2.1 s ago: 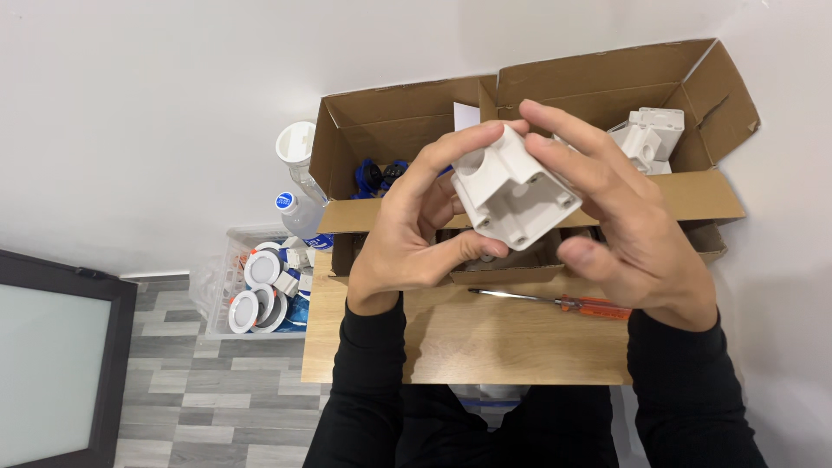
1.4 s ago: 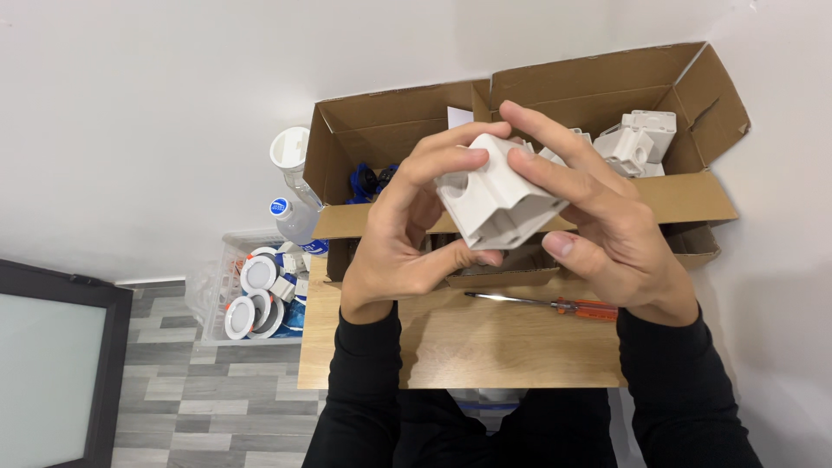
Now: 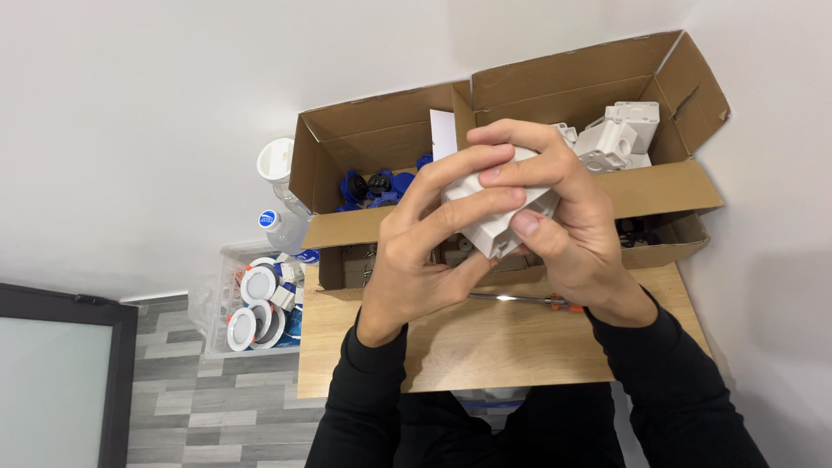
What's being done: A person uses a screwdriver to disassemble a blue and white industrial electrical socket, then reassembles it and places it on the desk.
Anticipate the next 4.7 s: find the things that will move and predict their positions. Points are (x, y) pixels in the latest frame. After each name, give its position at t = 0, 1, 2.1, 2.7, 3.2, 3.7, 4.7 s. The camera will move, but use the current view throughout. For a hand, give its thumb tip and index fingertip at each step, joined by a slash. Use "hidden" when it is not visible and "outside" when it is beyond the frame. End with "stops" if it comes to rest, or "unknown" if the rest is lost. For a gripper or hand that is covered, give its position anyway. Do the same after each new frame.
white plastic socket housing: (501, 202) (498, 201) (494, 200) (493, 199) (491, 199) (492, 198) (486, 193)
left hand: (510, 223)/(521, 197) (496, 218)/(514, 192) (510, 220)/(514, 190) (515, 229)/(514, 190) (513, 227)/(511, 193) (513, 225)/(514, 193) (511, 224)/(507, 182)

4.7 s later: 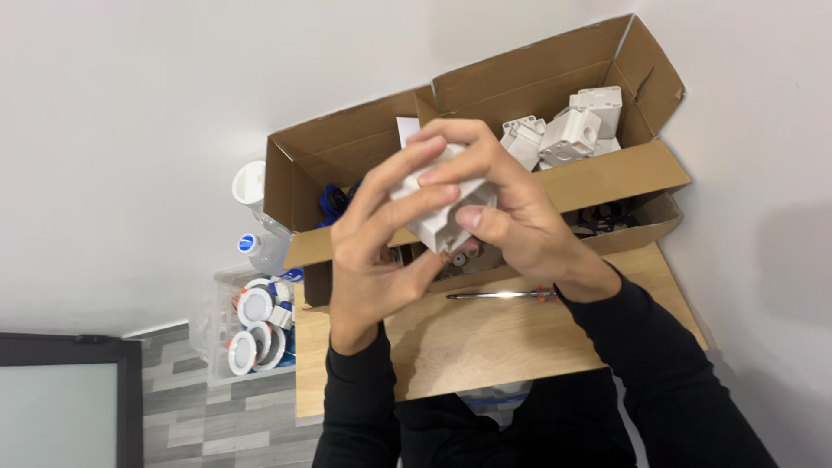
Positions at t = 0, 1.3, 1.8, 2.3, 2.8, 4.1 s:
white plastic socket housing: (443, 199) (477, 138) (456, 149) hidden hidden hidden
blue and white industrial socket: hidden hidden hidden (280, 321) (291, 328) (418, 351)
left hand: (470, 228)/(455, 189) (375, 151)/(345, 130) (148, 286)/(124, 274) (274, 314)/(257, 315) (300, 320)/(281, 323) (445, 369)/(423, 336)
right hand: (458, 211)/(429, 180) (480, 112)/(482, 83) (513, 97)/(515, 94) (461, 292)/(458, 287) (493, 351)/(499, 340) (442, 400)/(445, 345)

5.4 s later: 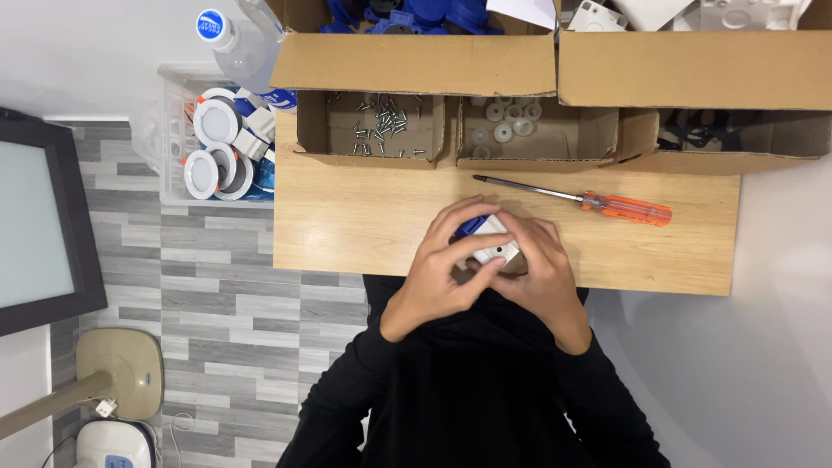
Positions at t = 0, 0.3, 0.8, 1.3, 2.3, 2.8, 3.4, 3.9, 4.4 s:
blue and white industrial socket: (489, 241) (490, 240) (500, 252) (496, 244) (490, 245) (479, 245) (455, 227) (464, 218) (463, 218)
orange-handled screwdriver: (581, 199) (581, 199) (581, 199) (581, 199) (581, 199) (581, 199) (608, 222) (607, 263) (600, 256)
left hand: (505, 260)/(515, 236) (520, 264)/(492, 243) (502, 262)/(518, 259) (502, 270)/(530, 274) (509, 228)/(511, 223) (478, 275)/(510, 256) (456, 259)/(454, 215) (481, 243)/(467, 198) (483, 245)/(465, 201)
right hand: (475, 259)/(497, 212) (478, 260)/(499, 213) (475, 259)/(500, 209) (475, 259)/(500, 211) (474, 267)/(500, 218) (611, 237)/(641, 204) (650, 244)/(671, 234) (674, 274)/(674, 266) (667, 267)/(666, 262)

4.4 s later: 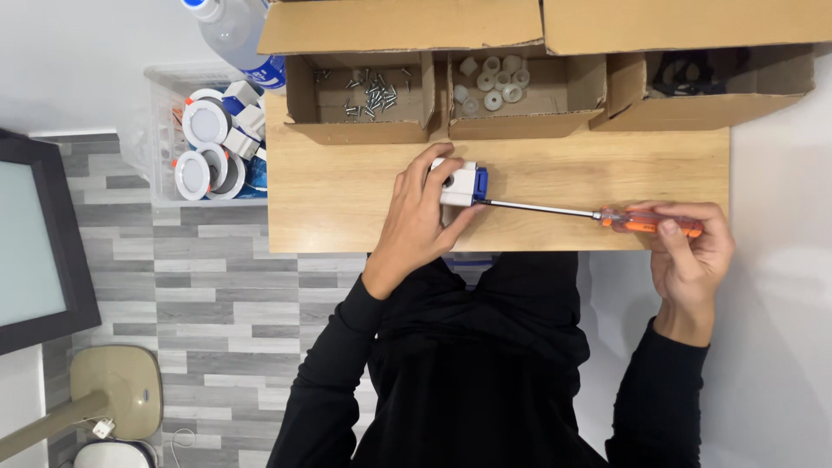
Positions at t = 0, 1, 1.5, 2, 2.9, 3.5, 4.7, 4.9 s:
orange-handled screwdriver: (599, 216) (591, 232) (591, 230) (591, 226) (588, 233) (589, 231) (598, 226) (595, 227)
left hand: (482, 207)/(461, 163) (480, 219)/(463, 174) (476, 222)/(465, 176) (471, 226)/(461, 176) (470, 224)/(458, 175) stops
right hand: (666, 219)/(665, 215) (648, 218)/(625, 229) (632, 247)/(646, 218) (631, 242)/(650, 224) (645, 222)/(634, 220) (653, 213)/(630, 221) (641, 245)/(663, 223) (661, 206)/(639, 222)

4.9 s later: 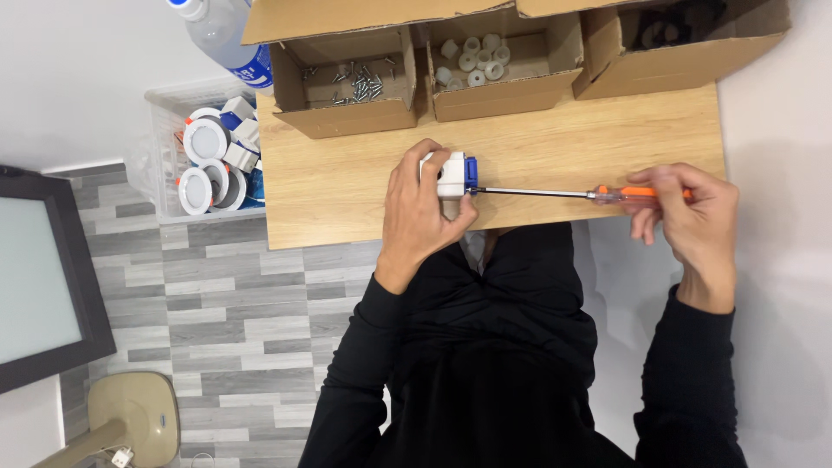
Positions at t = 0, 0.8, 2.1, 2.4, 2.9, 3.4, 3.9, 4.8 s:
blue and white industrial socket: (451, 174) (453, 177) (458, 182) (460, 187) stops
orange-handled screwdriver: (590, 195) (602, 191) (620, 181) (624, 194) (610, 203) (601, 200) (596, 206) (595, 211)
left hand: (468, 197)/(448, 154) (473, 191)/(449, 155) (487, 201)/(473, 160) (494, 212)/(478, 173) (492, 212)/(482, 170) stops
right hand: (655, 167)/(635, 187) (645, 210)/(665, 204) (698, 196)/(693, 185) (715, 197)/(704, 191) (696, 204)/(689, 199) (682, 201)/(677, 194) (638, 225)/(651, 209) (660, 192)/(636, 209)

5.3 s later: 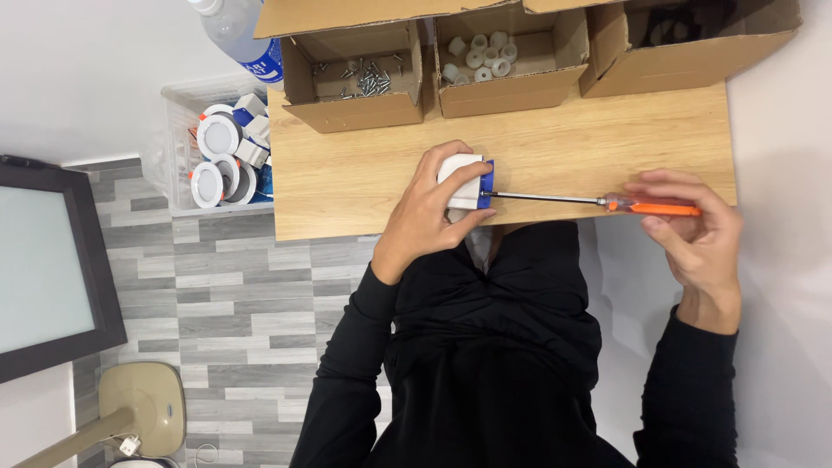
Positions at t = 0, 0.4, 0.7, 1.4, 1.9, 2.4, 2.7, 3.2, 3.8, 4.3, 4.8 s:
orange-handled screwdriver: (601, 202) (600, 205) (600, 207) (600, 209) (606, 205) (605, 206) (600, 209) (606, 208) (624, 207) (634, 204) (621, 200)
left hand: (493, 209)/(489, 168) (494, 210)/(490, 169) (493, 210)/(489, 169) (494, 209)/(490, 168) (497, 212)/(491, 167) (482, 196)/(491, 165) (482, 196)/(490, 166) (481, 198)/(489, 168) (477, 172)/(473, 162) (399, 101)/(390, 104) (501, 197)/(481, 155)
right hand: (644, 219)/(649, 192) (648, 211)/(651, 201) (655, 220)/(645, 194) (666, 197)/(646, 195) (644, 224)/(664, 204) (650, 222)/(665, 209) (670, 193)/(643, 198) (652, 226)/(664, 216) (671, 232)/(685, 223) (700, 219)/(691, 209) (671, 221)/(680, 210)

